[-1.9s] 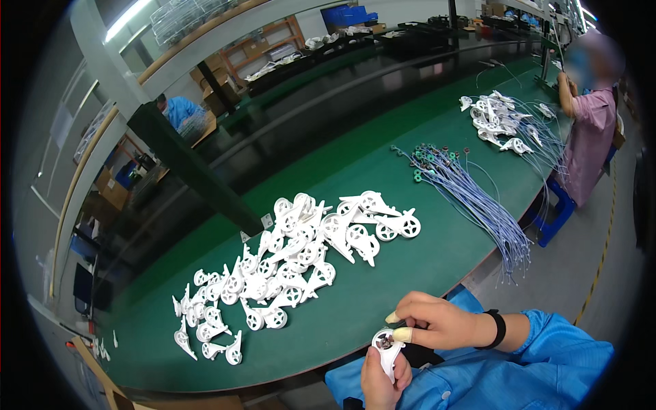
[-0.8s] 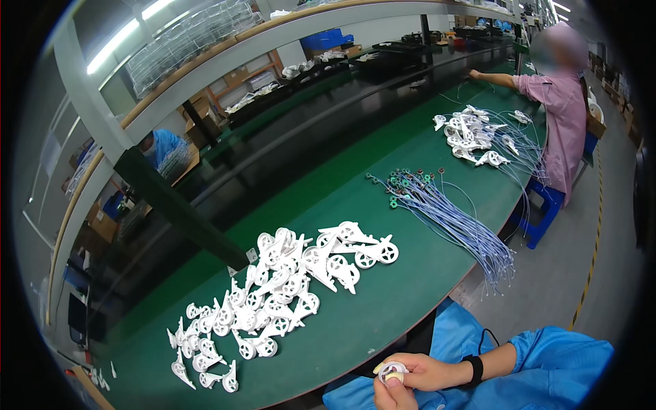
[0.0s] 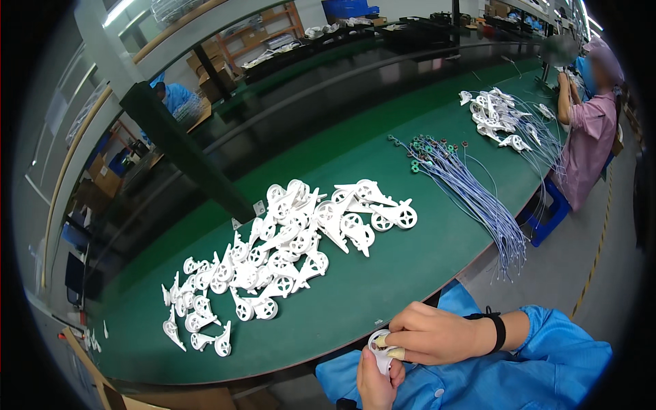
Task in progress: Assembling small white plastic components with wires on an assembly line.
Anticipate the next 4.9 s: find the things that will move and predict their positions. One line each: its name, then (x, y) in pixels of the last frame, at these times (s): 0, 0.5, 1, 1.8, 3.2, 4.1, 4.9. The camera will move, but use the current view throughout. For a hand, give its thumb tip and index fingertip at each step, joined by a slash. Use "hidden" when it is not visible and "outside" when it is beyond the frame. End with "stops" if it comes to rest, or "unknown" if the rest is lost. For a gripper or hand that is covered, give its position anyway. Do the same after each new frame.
white plastic housing with wire: (381, 350) (380, 348) (379, 348) (394, 349) (336, 148) (396, 68) (396, 68)
blue wire with small round circuit board: hidden hidden hidden hidden hidden (462, 160) (524, 125)
left hand: (361, 351)/(390, 344) (366, 349)/(383, 340) (365, 348)/(384, 338) (382, 353)/(399, 350) (316, 370)/(322, 348) (393, 238)/(390, 227) (419, 222)/(408, 205)
right hand: (399, 353)/(386, 342) (397, 348)/(386, 340) (393, 352)/(383, 342) (390, 355)/(372, 345) (382, 146)/(368, 146) (471, 163)/(468, 162) (536, 86)/(528, 86)

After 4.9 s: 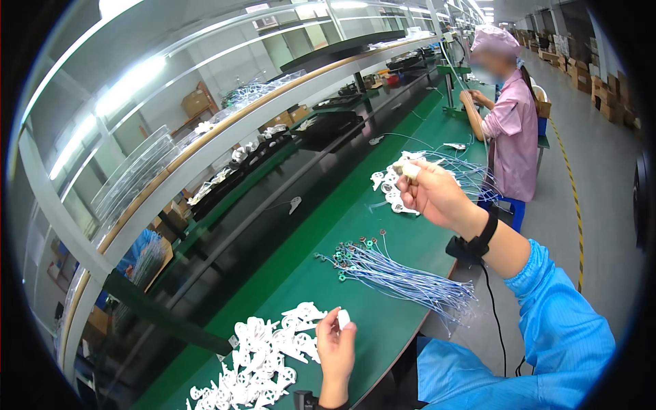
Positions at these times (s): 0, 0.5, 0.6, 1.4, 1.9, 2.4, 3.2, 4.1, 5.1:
white plastic housing: (343, 320) (344, 396) (347, 401) (356, 393) outside outside outside outside outside
blue wire with small round circuit board: (408, 210) (358, 353) (371, 346) (380, 336) (374, 383) (351, 396) outside (367, 409) (365, 408)
left hand: (349, 324)/(339, 312) (327, 396)/(342, 383) (329, 400)/(343, 387) (342, 390)/(355, 382) outside/(334, 399) outside outside/(350, 408) outside/(370, 406) outside/(377, 406)
right hand: (409, 166)/(401, 170) (379, 288)/(362, 299) (371, 299)/(355, 308) (394, 281)/(379, 290) (387, 362)/(368, 365) outside outside outside/(355, 405) (374, 408)/(359, 402)

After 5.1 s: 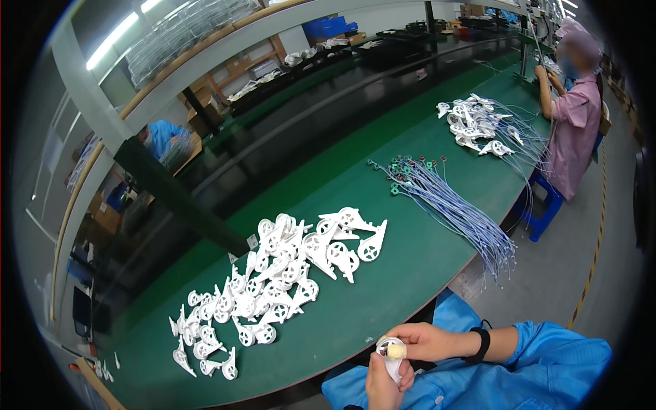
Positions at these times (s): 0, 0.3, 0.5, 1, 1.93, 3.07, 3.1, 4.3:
left hand: (372, 353)/(395, 350) (366, 353)/(390, 348) (371, 356)/(392, 350) (378, 358)/(393, 354) (385, 353)/(400, 352) (381, 363)/(383, 345) (381, 364)/(382, 345) (392, 379)/(390, 355)
right hand: (393, 352)/(378, 341) (399, 345)/(385, 324) (390, 356)/(377, 343) (388, 359)/(375, 352) (395, 356)/(384, 350) (399, 361)/(387, 348) (398, 361)/(387, 348) (408, 368)/(397, 357)

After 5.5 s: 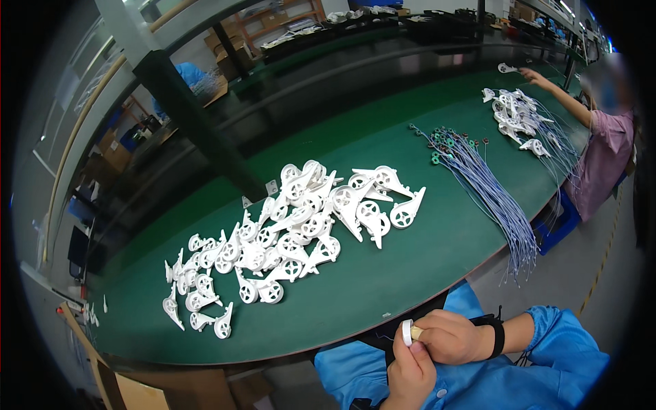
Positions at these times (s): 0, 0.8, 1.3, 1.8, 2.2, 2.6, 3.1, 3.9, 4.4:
white plastic housing: (408, 333) (389, 341) (399, 350) (402, 343) (401, 345) (392, 336) (375, 314) (380, 306) (377, 301)
blue wire with small round circuit board: hidden hidden hidden hidden (407, 335) hidden hidden (394, 292) hidden
left hand: (420, 342)/(401, 324) (379, 344)/(405, 332) (380, 347)/(416, 348) (399, 346)/(416, 341) (387, 341)/(418, 344) (387, 338)/(408, 325) (405, 314)/(419, 312) (367, 297)/(393, 328) (362, 305)/(385, 297)
right hand: (417, 342)/(418, 336) (406, 344)/(397, 328) (408, 340)/(392, 327) (406, 345)/(391, 337) (416, 328)/(403, 319) (413, 338)/(405, 324) (426, 315)/(418, 309) (424, 294)/(416, 279) (383, 308)/(377, 291)

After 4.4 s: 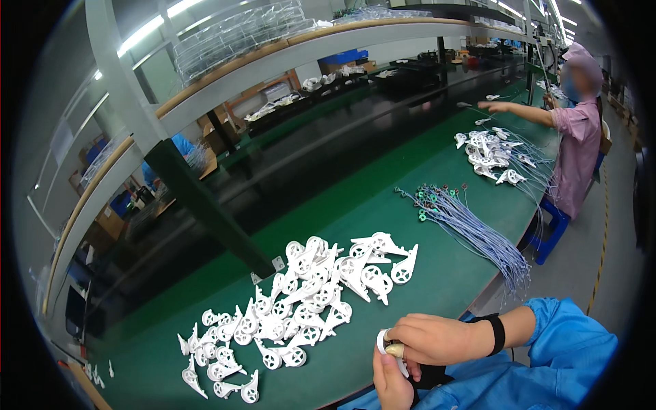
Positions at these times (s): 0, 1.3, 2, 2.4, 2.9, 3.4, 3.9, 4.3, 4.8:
white plastic housing: (390, 350) (379, 350) (437, 124) stops
white plastic housing: (404, 268) (404, 268) (404, 268) (404, 262) (428, 282) hidden hidden hidden (409, 369)
left hand: (381, 354)/(399, 344) (370, 361)/(384, 359) (372, 347)/(375, 352) (405, 283)/(397, 275) (422, 302)/(418, 296) (357, 303)/(356, 302) (332, 239)/(331, 239) (341, 311)/(340, 309) (405, 377)/(396, 380)
right hand: (400, 352)/(391, 340) (393, 348)/(382, 338) (471, 187)/(470, 191) (469, 214)/(474, 214) (435, 195)/(431, 197) (369, 144)/(373, 142) (381, 141)/(382, 142) (446, 139)/(451, 146) (465, 205)/(471, 212)

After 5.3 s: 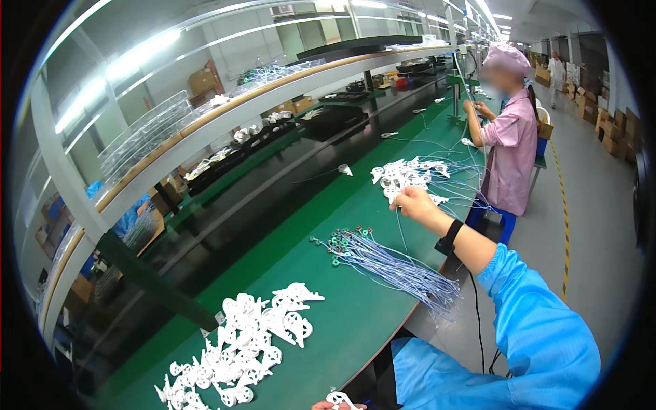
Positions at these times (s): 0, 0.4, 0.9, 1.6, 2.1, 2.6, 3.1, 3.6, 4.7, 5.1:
white plastic housing: (340, 400) (346, 385) (334, 395) outside outside outside outside outside (343, 395) (346, 397)
blue wire with small round circuit board: (402, 234) (460, 234) (367, 319) (385, 374) (404, 381) (410, 387) (392, 374) outside (357, 395) (355, 393)
left hand: (345, 405)/(333, 404) (347, 385)/(331, 375) (343, 392)/(342, 385) outside/(312, 408) (323, 408)/(320, 404) (319, 409)/(320, 405) outside outside (342, 405)/(350, 391) (345, 404)/(354, 390)
right hand: (396, 196)/(396, 206) (448, 122)/(443, 127) (422, 224)/(397, 241) (409, 294)/(391, 309) (410, 306)/(400, 323) (418, 319)/(408, 332) (428, 311)/(419, 327) (396, 378)/(369, 384) (367, 400)/(348, 391) (365, 394)/(352, 385)

